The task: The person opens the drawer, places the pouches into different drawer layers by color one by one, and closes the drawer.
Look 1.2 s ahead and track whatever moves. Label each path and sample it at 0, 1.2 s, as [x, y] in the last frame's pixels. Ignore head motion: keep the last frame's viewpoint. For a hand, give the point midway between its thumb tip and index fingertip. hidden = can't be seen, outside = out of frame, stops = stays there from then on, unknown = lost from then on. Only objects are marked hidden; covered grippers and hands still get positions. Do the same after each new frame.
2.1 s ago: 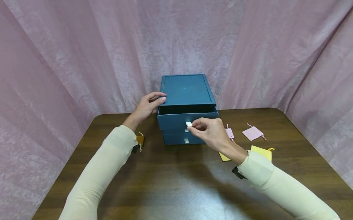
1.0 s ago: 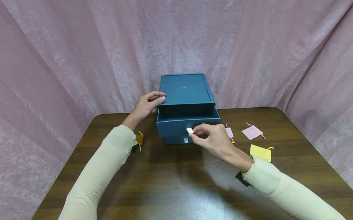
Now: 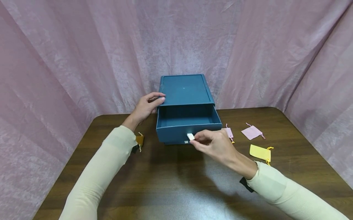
right hand: [191, 142] [223, 125]

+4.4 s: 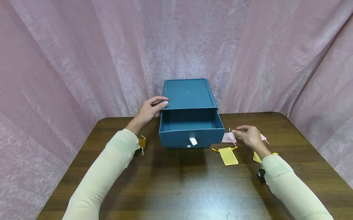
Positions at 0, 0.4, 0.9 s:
right hand: [232, 131] [232, 134] [233, 140]

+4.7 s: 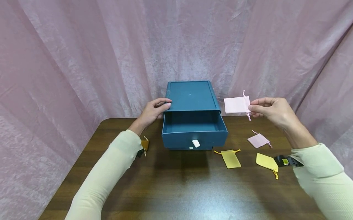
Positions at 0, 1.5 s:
pink drawstring pouch: [237, 105] [214, 107]
right hand: [246, 107] [225, 106]

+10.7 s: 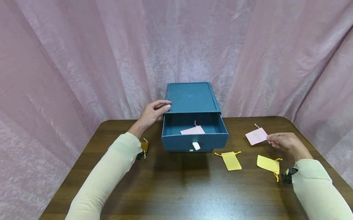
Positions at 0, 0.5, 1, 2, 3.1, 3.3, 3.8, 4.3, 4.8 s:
pink drawstring pouch: hidden [257, 132] [256, 128] [253, 118] [247, 110] [246, 109] [242, 105] [238, 103] [231, 102]

